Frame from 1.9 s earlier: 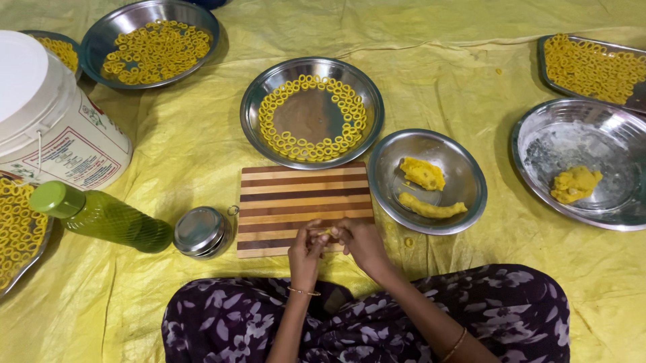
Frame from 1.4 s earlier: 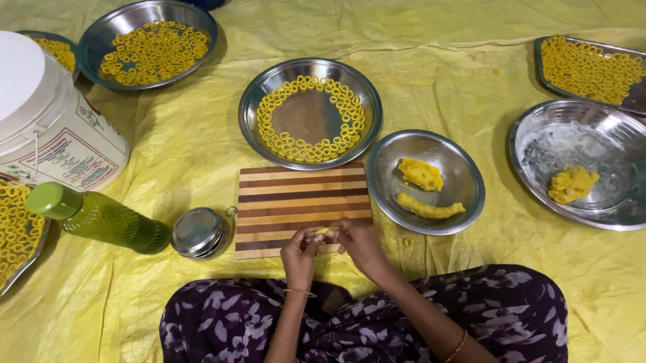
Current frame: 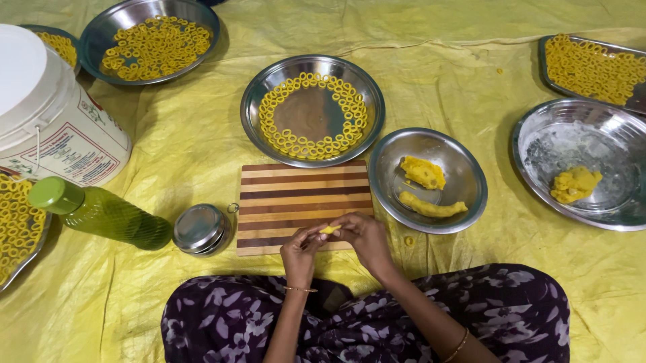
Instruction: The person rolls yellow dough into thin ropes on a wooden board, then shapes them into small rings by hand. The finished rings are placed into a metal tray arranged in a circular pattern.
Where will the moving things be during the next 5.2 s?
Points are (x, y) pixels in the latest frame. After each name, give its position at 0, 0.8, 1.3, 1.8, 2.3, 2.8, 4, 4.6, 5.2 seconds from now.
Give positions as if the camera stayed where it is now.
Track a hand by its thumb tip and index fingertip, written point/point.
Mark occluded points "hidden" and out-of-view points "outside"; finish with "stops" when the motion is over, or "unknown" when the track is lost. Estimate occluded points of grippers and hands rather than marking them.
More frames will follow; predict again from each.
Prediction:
small piece of yellow dough: (329, 229) (351, 220) hidden hidden hidden hidden (348, 224) stops
left hand: (324, 235)/(323, 224) (315, 241)/(309, 219) (289, 211)/(278, 190) (284, 217)/(271, 180) (285, 220)/(268, 184) (285, 221)/(267, 184) (238, 249)/(237, 232) outside outside
right hand: (336, 232)/(334, 224) (360, 222)/(353, 212) (356, 223)/(349, 217) (307, 210)/(322, 185) (318, 188)/(336, 166) (331, 182)/(348, 165) (418, 211)/(409, 208) (423, 230)/(408, 225) (365, 243)/(355, 245)

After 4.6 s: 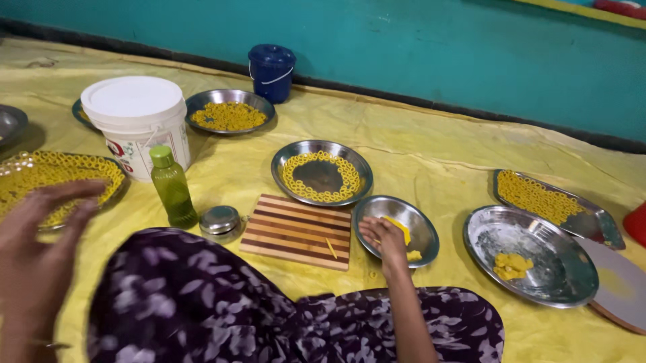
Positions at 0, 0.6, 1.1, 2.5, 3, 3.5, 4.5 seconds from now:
left hand: (93, 201)/(95, 190) (73, 283)/(69, 269) (151, 237)/(148, 222) (211, 250)/(195, 236) (210, 234)/(199, 220) (182, 226)/(171, 215) (208, 152)/(199, 138)
right hand: (375, 221)/(368, 219) (340, 236)/(333, 240) (336, 241)/(333, 241) (355, 237)/(358, 233) (358, 236)/(355, 234) (357, 232)/(354, 231) (355, 221)/(351, 219)

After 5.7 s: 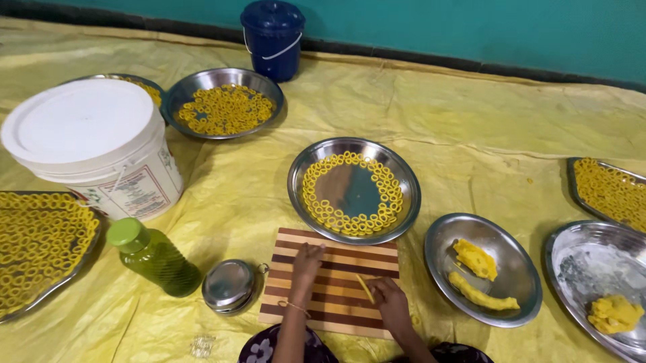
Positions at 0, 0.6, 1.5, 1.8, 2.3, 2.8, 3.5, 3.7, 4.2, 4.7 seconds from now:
small piece of yellow dough: (365, 288) (365, 288) (365, 288) (365, 288) (365, 288) (365, 288) (365, 288) (365, 288) (365, 288) (365, 271)
round steel tray with a circle of dough rings: (353, 191) (341, 170) (334, 170) stops
left hand: (322, 245)/(309, 244) (352, 225)/(343, 214) (298, 256)/(281, 241) stops
right hand: (373, 292)/(369, 284) (359, 239)/(362, 226) (339, 246)/(351, 226) (323, 261)/(330, 240) (330, 254)/(342, 230) (361, 238)/(369, 225) (323, 259)/(334, 236) (333, 248)/(345, 224) (357, 236)/(373, 221) (358, 236)/(374, 225)

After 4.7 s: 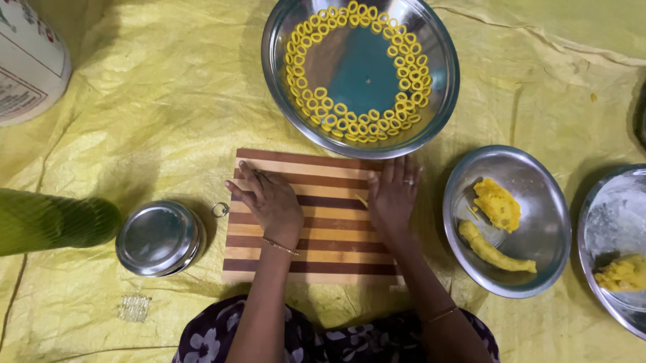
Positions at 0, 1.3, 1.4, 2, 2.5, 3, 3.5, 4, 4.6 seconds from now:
small piece of yellow dough: (365, 205) (365, 217) (362, 224) (367, 208) (359, 221) (369, 210) (363, 199) stops
right hand: (371, 171)/(393, 155) (308, 242)/(340, 200) (301, 250)/(331, 207) (308, 224)/(340, 185) (299, 246)/(321, 201) (318, 213)/(345, 174) (317, 224)/(354, 187) (315, 229)/(348, 189) (312, 222)/(347, 183)

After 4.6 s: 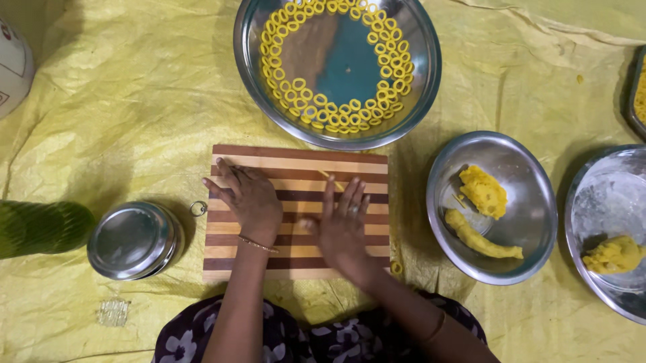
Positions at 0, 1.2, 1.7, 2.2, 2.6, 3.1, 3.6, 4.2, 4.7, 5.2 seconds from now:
small piece of yellow dough: (341, 189) (332, 195) (339, 191) (332, 197) (337, 196) (334, 186) (326, 187) (328, 181) (327, 189) (333, 193)
left hand: (263, 190)/(241, 169) (261, 187)/(236, 167) (263, 189)/(239, 168) (262, 188)/(238, 167) (265, 184)/(241, 164) (262, 186)/(241, 164) (307, 186)/(320, 171) (313, 193)/(313, 188) (319, 192)/(319, 184) (321, 191)/(330, 184)
right hand: (295, 214)/(330, 173) (300, 239)/(334, 200) (305, 226)/(346, 185) (306, 249)/(339, 208) (290, 216)/(317, 173) (339, 187)/(337, 179) (335, 193)/(333, 187) (340, 189)/(335, 181) (332, 194)/(335, 180) (337, 187)/(339, 175)

